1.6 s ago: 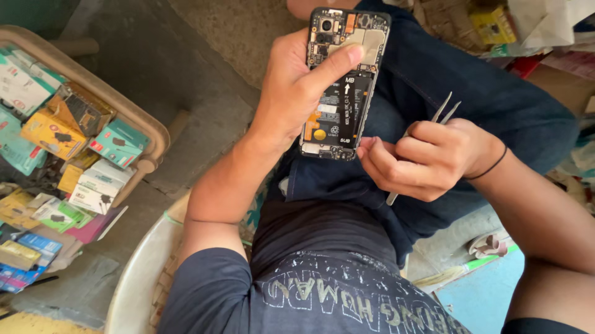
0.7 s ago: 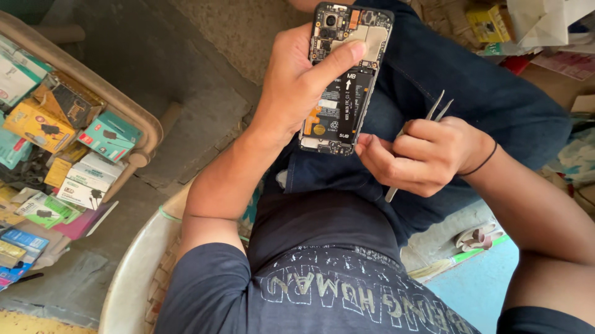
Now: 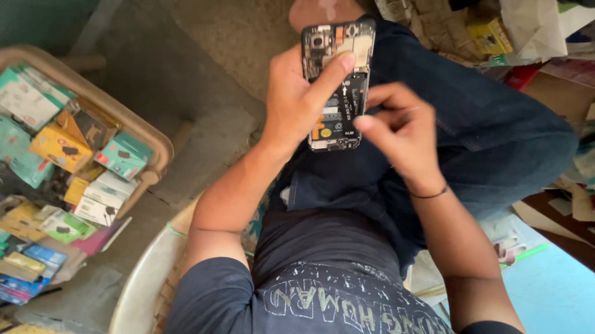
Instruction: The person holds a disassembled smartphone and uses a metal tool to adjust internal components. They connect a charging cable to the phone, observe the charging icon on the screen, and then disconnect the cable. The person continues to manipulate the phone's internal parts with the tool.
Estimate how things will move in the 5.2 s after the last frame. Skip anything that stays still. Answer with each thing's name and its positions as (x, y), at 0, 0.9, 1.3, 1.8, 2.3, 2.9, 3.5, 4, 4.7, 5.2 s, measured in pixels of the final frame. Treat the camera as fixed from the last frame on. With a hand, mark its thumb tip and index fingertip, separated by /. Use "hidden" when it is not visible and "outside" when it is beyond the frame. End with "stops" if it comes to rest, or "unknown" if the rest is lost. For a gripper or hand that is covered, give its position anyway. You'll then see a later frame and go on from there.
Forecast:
black smartphone with back cover removed: (337, 85) (340, 88) (339, 90) (339, 102) (343, 99) (334, 85) (342, 83) (364, 75) (426, 65) (461, 79)
metal tweezers: hidden (404, 94) (406, 96) (404, 99) (401, 112) (392, 189) (400, 182) (375, 140) (427, 123) (468, 129)
left hand: (348, 59)/(351, 53) (310, 93)/(375, 50) (308, 100)/(373, 50) (319, 116)/(371, 49) (322, 107)/(384, 48) (305, 92)/(366, 32) (322, 97)/(367, 23) (380, 119)/(364, 26) (411, 82)/outside unknown
right hand: (362, 122)/(367, 104) (352, 112)/(352, 99) (351, 114)/(346, 98) (353, 119)/(348, 106) (353, 124)/(365, 114) (354, 144)/(368, 136) (340, 166)/(381, 127) (360, 110)/(379, 89) (387, 85)/(398, 77) (412, 88)/(422, 88)

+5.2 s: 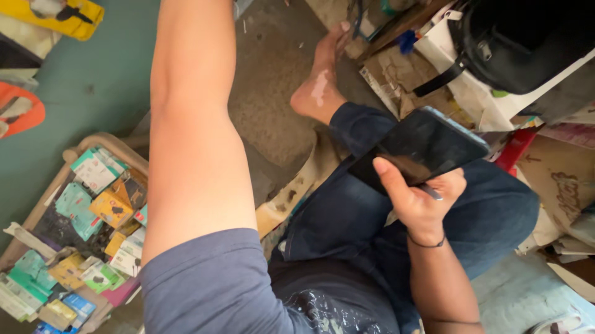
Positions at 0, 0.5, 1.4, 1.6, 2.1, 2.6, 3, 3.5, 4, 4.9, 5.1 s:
black smartphone with back cover removed: (418, 151) (379, 138) (326, 94) (322, 86) (297, 87) (291, 87) (290, 89) (303, 91) (319, 108) (321, 109) (325, 116)
metal tweezers: (431, 192) (405, 161) (360, 107) (356, 98) (336, 96) (326, 95) (326, 97) (339, 97) (356, 111) stops
white charging cable: hidden hidden (210, 94) (177, 114) (273, 150) (273, 148) (273, 150) (268, 146) (266, 142) (267, 149) (281, 182)
right hand: (380, 159)/(388, 159) (346, 155)/(356, 151) (315, 101)/(311, 86) (314, 88)/(310, 76) (295, 80)/(290, 80) (287, 82)/(286, 85) (286, 84)/(284, 87) (301, 84)/(301, 87) (318, 95)/(321, 107) (323, 93)/(322, 111) (327, 98)/(317, 113)

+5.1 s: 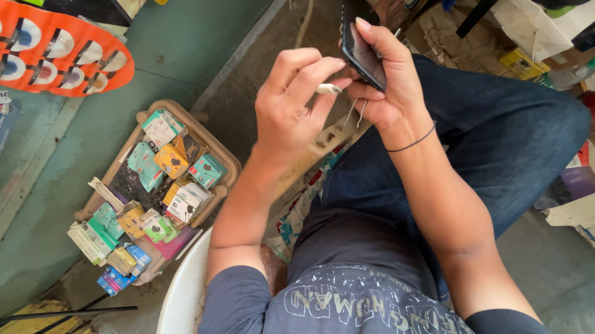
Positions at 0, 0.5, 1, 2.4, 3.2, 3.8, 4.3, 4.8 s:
black smartphone with back cover removed: (364, 44) (365, 49) (366, 51) (388, 46) (415, 40) (420, 37) (445, 12) (443, 17)
metal tweezers: (395, 36) (400, 40) (406, 41) (428, 39) (472, 45) (468, 55) (483, 33) (474, 40)
white charging cable: (322, 88) (347, 103) (349, 114) (306, 74) (321, 72) (325, 59) (359, 31) (356, 17)
left hand: (345, 81)/(336, 60) (339, 87)/(361, 62) (335, 86)/(359, 68) (355, 88)/(359, 98) (356, 90)/(364, 103) (352, 94)/(366, 98) (340, 84)/(344, 73) (391, 73)/(387, 50)
right hand: (367, 24)/(357, 40) (367, 28)/(359, 47) (371, 30)/(364, 50) (397, 17)/(384, 40) (429, 21)/(422, 29) (405, 31)/(414, 35) (416, 18)/(425, 7) (414, 30)/(418, 28)

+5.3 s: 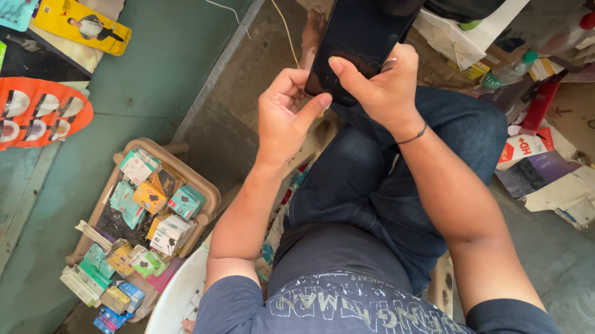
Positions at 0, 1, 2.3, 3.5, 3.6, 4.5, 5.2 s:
white charging cable: (292, 48) (288, 46) (288, 49) (289, 63) stops
left hand: (331, 98)/(321, 80) (324, 95)/(314, 74) (318, 85)/(311, 70) (288, 89)/(283, 77) (280, 96)/(275, 85) (266, 201)/(253, 169) (271, 205)/(255, 167)
right hand: (336, 62)/(341, 58) (333, 98)/(334, 52) (332, 91)/(343, 73) (333, 86)/(341, 58) (334, 85)/(342, 60) (343, 75)/(346, 46) (343, 77)/(353, 67)

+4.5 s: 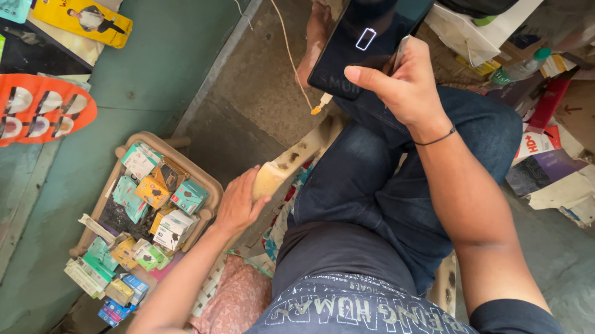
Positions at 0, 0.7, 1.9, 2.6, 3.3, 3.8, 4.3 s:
right hand: (351, 72)/(355, 41) (351, 73)/(361, 64) (350, 78)/(354, 56) (348, 78)/(355, 62) (351, 80)/(357, 62) (350, 79)/(359, 66) (350, 79)/(355, 57)

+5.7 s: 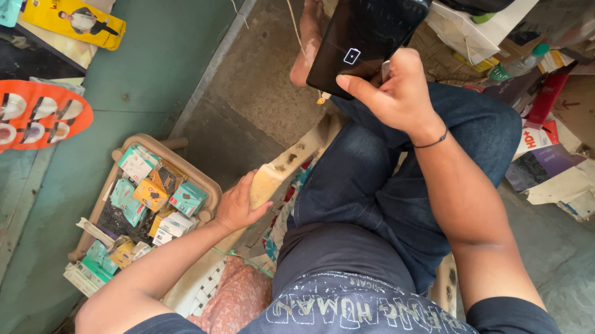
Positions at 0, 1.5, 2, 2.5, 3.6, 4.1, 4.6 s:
black smartphone with back cover removed: (365, 40) (356, 45) stops
metal tweezers: (387, 71) (389, 55) (388, 55) (389, 55) (388, 56) (385, 57) (391, 54)
white charging cable: (303, 52) (293, 66) (291, 56) stops
left hand: (273, 201)/(257, 165) (291, 116)/(284, 100) (326, 104)/(325, 102) stops
right hand: (343, 81)/(349, 75) (344, 80)/(345, 57) (344, 78)/(345, 52) (344, 79)/(345, 56) (344, 80)/(344, 56) (342, 82)/(343, 59) (345, 77)/(346, 51)

